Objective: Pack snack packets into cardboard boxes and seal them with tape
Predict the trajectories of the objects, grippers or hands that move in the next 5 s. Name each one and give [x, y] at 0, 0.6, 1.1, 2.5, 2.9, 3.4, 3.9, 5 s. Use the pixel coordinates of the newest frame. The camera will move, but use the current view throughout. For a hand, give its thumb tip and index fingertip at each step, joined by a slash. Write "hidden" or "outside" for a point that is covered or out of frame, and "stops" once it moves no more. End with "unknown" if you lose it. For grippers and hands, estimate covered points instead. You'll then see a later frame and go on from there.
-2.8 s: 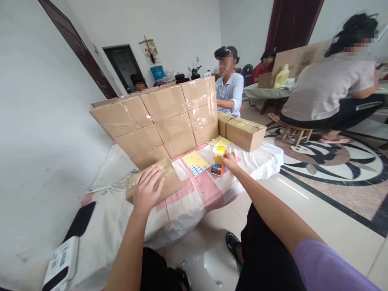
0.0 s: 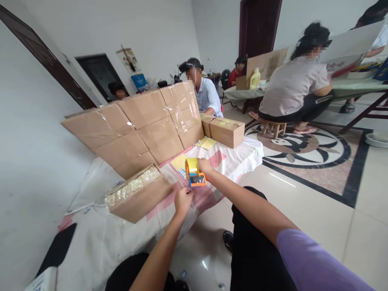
left hand: [199, 188]/[196, 191] [167, 179]/[168, 180] [165, 182]/[164, 178] [113, 195]/[118, 192] [118, 197]/[118, 190] [137, 198]/[134, 188] [142, 191]/[136, 185] [142, 193]/[137, 186]

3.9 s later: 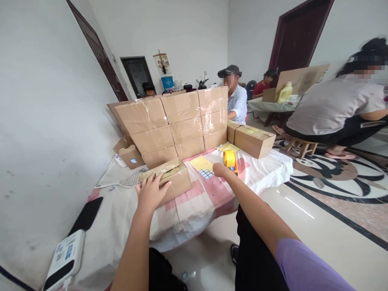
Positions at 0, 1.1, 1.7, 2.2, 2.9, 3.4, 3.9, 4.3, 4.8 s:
yellow sheet of blue-edged labels: [203, 167] [203, 167] [203, 167] [203, 167] [203, 167] [210, 163] [198, 159] [203, 166] [206, 167]
right hand: [210, 173]/[212, 170] [212, 171]/[214, 168] [216, 173]/[214, 169] [212, 172]/[214, 168] [214, 174]/[218, 165] [213, 169]/[216, 170] [202, 169]/[204, 170] stops

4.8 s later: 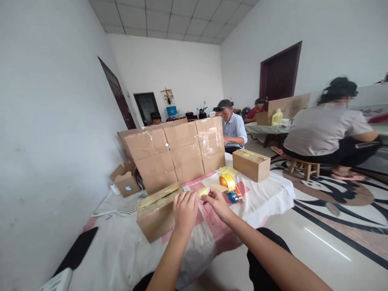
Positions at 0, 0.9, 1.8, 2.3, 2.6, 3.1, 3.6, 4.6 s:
small taped cardboard box: [159, 213] [159, 213] [165, 215] [161, 215] [160, 215] [161, 215] [159, 216] [175, 208]
small blue-edged label sticker: hidden hidden [199, 189] [182, 219] [181, 222] [181, 220] [180, 223] hidden
left hand: [197, 196]/[199, 195] [179, 192]/[182, 191] [177, 192]/[173, 187] [164, 202]/[166, 200] [163, 202]/[166, 200] [163, 202]/[166, 201] [164, 202]/[165, 199] [161, 193]/[161, 188]
right hand: [200, 196]/[203, 196] [211, 195]/[215, 190] [199, 189]/[199, 193] [189, 213]/[187, 215] [183, 221]/[183, 223] [192, 208]/[193, 189] [180, 225]/[180, 195] [191, 221]/[194, 189]

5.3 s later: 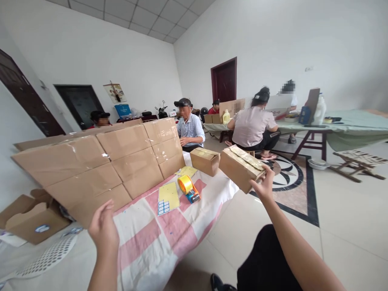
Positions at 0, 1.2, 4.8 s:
small cardboard box with notched flaps: [33, 220] [33, 220] [91, 243]
left hand: [111, 207]/[111, 201] [120, 207]/[125, 200] unknown
right hand: [250, 179]/[262, 165] [198, 172]/[204, 163] [117, 226]/[115, 214]

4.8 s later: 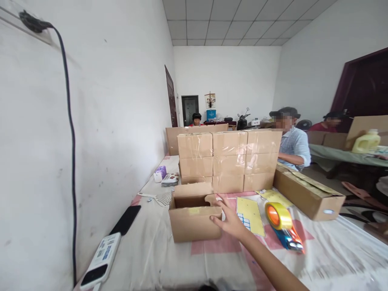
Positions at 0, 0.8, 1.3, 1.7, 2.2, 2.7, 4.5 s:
purple packet: [160, 173] [160, 173] [162, 171] [162, 173] [164, 176] hidden [191, 207]

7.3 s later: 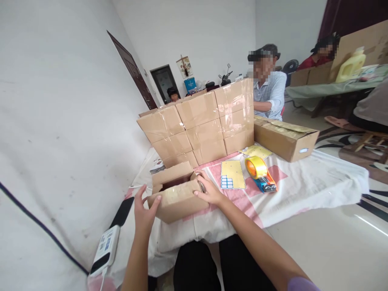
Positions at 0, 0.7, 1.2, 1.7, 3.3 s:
tape dispenser with yellow roll: [259, 173] [259, 173] [254, 175] [240, 181] [236, 194]
small cardboard box with notched flaps: [177, 196] [178, 197] [177, 198] [173, 205] [178, 205]
left hand: [160, 196]/[147, 186] [190, 197]/[183, 184] [196, 183]/[187, 183] [210, 194]/[210, 188] [235, 204]/[232, 194]
right hand: [193, 194]/[192, 182] [206, 175]/[204, 165] [252, 172]/[250, 168] [238, 173]/[237, 173] [233, 187]/[235, 190]

